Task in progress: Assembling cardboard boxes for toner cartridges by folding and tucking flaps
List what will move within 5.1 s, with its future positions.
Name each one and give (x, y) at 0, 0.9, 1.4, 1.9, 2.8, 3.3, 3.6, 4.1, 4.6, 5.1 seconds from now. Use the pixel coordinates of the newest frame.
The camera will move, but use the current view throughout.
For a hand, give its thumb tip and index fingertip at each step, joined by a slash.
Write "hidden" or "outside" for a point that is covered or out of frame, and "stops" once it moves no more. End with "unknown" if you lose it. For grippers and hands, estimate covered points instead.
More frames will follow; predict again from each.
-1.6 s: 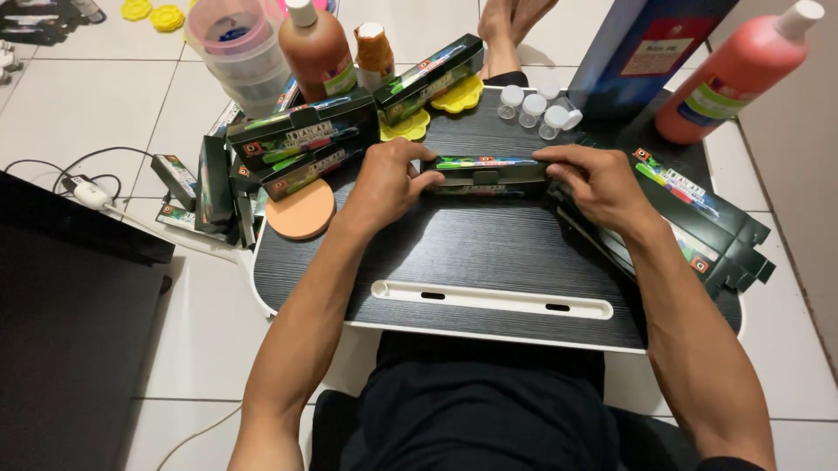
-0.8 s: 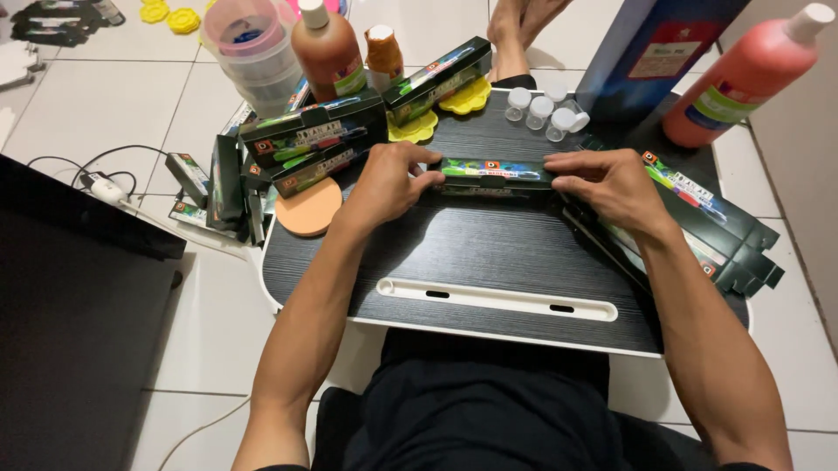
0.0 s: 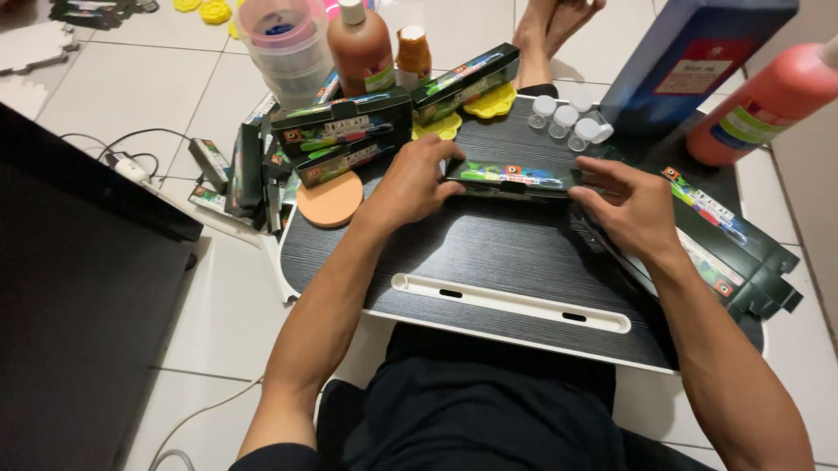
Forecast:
assembled dark green printed box: (511, 181) (251, 138) hidden hidden hidden hidden hidden hidden hidden hidden
dark green box blank with white inside: (714, 242) (714, 242) (714, 242) (714, 242) (714, 242) (714, 242) (714, 242) (714, 242) (707, 226) (721, 211)
left hand: (461, 192)/(462, 157) (243, 162)/(241, 172) (198, 119)/(194, 121) (543, 173)/(535, 175) (525, 215)/(514, 214) (523, 217)/(518, 214) (569, 242)/(576, 237) (601, 264)/(605, 246) (614, 249)/(607, 243) (631, 242)/(629, 241)
right hand: (572, 193)/(582, 157) (554, 199)/(563, 168) (555, 201)/(554, 184) (639, 219)/(666, 179) (651, 221)/(711, 176) (651, 219)/(702, 175) (645, 220)/(694, 178) (646, 214)/(679, 185) (649, 207)/(681, 181) (645, 267)/(657, 241)

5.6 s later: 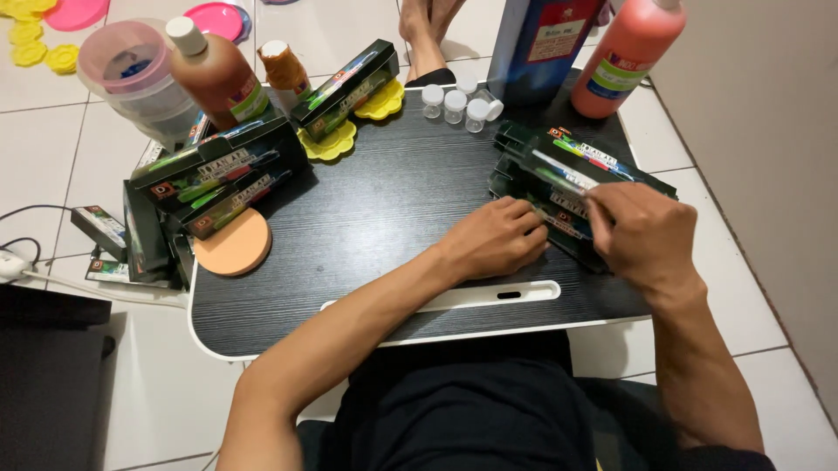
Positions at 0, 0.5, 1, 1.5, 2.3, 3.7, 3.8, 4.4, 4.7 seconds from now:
dark green box blank with white inside: (579, 181) (660, 103) (455, 139) (406, 184) (382, 189) stops
left hand: (550, 244)/(533, 237) (551, 237)/(548, 221) (377, 136)/(373, 89) (433, 256)/(423, 223) (396, 242)/(392, 243) (427, 266)/(404, 234) stops
right hand: (592, 194)/(591, 200) (744, 146)/(731, 144) (520, 165)/(527, 155) (445, 228)/(449, 222) (436, 225)/(442, 227) (436, 254)/(419, 231) (433, 258)/(420, 228) (435, 264)/(415, 232) (433, 265)/(416, 232)

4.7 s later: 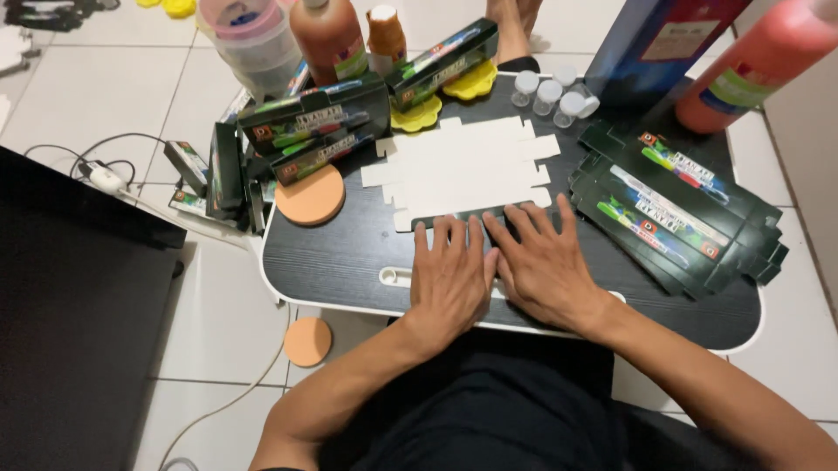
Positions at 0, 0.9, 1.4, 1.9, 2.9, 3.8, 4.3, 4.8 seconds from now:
left hand: (498, 251)/(474, 220) (482, 256)/(458, 222) (472, 255)/(439, 226) (487, 255)/(456, 219) (456, 226)/(447, 206) (475, 195)/(475, 193) (468, 217)/(466, 200) (461, 226)/(451, 207)
right hand: (497, 255)/(486, 218) (507, 258)/(505, 216) (510, 251)/(516, 215) (499, 250)/(483, 215) (516, 207)/(521, 201) (501, 206)/(484, 190) (499, 221)/(484, 195) (503, 218)/(492, 194)

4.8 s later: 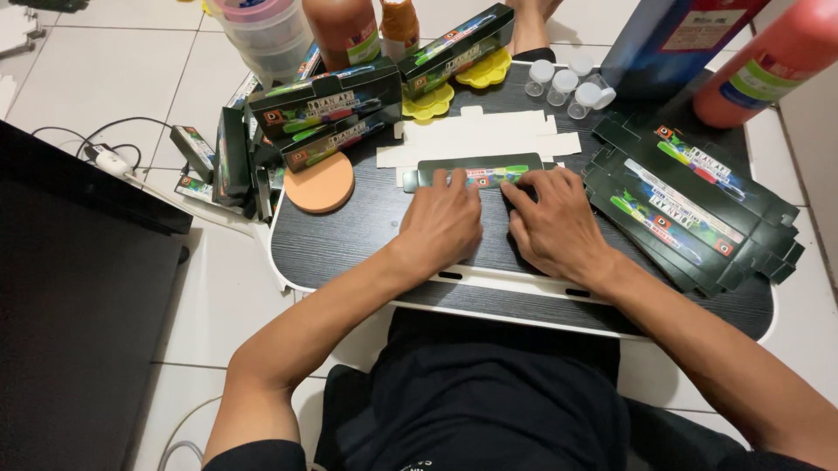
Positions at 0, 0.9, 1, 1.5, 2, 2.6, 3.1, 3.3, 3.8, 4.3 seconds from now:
dark green box blank with white inside: (478, 149) (478, 150) (476, 151) (478, 151) (476, 151) (478, 151) (479, 151) (479, 150) (494, 160) (510, 156)
left hand: (472, 219)/(462, 199) (474, 222)/(452, 209) (477, 222)/(452, 208) (482, 222)/(473, 184) (491, 223)/(488, 190) (482, 226)/(476, 187) (473, 218)/(446, 200) (470, 206)/(446, 202) (485, 201)/(471, 164) (471, 196)/(475, 154)
right hand: (515, 212)/(505, 187) (527, 212)/(524, 187) (529, 212)/(526, 185) (515, 221)/(504, 188) (504, 225)/(495, 190) (512, 218)/(504, 189) (527, 215)/(531, 188) (534, 207)/(534, 189) (530, 191)/(545, 146) (554, 177)/(563, 157)

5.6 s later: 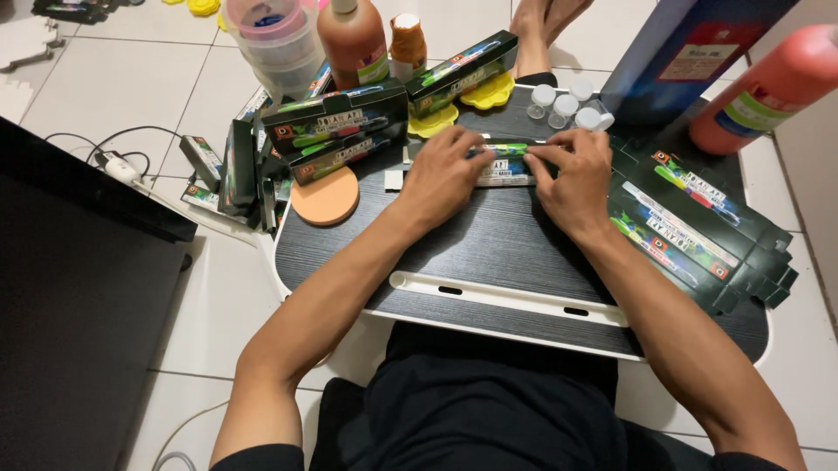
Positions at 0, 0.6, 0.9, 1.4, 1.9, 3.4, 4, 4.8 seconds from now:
dark green box blank with white inside: (503, 164) (485, 160) stops
left hand: (486, 161)/(491, 158) (501, 204)/(497, 170) (493, 221)/(487, 199) (494, 223)/(474, 210) (472, 214)/(454, 200) (445, 194)/(428, 178) (506, 213)/(504, 200) (457, 210)/(453, 210)
right hand: (529, 157)/(532, 153) (503, 206)/(504, 175) (496, 225)/(499, 191) (505, 217)/(510, 192) (526, 215)/(525, 196) (546, 198)/(544, 191) (539, 199)/(543, 186) (542, 204)/(541, 193)

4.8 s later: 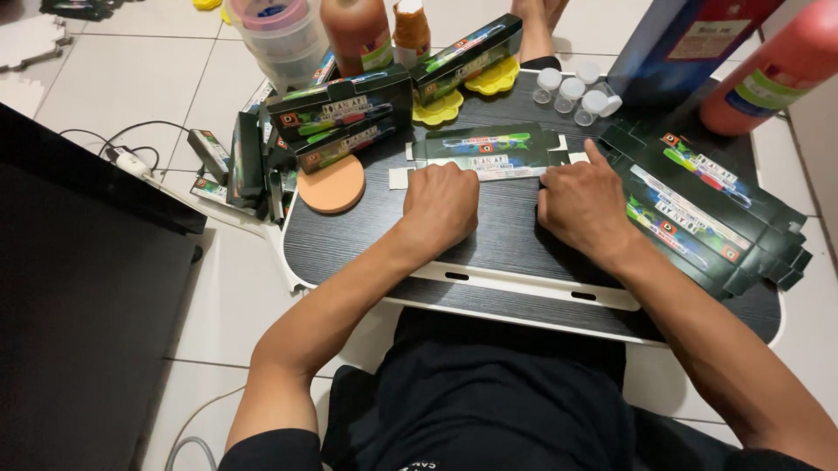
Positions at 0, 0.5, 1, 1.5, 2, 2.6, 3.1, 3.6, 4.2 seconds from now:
dark green box blank with white inside: (487, 153) (494, 152) (492, 152) (482, 186) (510, 183) (506, 166) (499, 171) (496, 161) (491, 143)
left hand: (461, 199)/(457, 198) (477, 169)/(456, 151) (499, 177)/(482, 112) (493, 158)/(485, 153) (528, 156)/(520, 139) (490, 211)/(496, 201) (485, 206)/(485, 200) (470, 180)/(467, 172) (473, 163)/(482, 154)
right hand: (547, 190)/(545, 180) (545, 187)/(549, 181) (550, 174)/(546, 171) (531, 166)/(543, 150) (558, 181)/(546, 148) (557, 145)/(557, 114) (525, 203)/(525, 191) (526, 172)/(530, 168) (522, 174)/(527, 160)

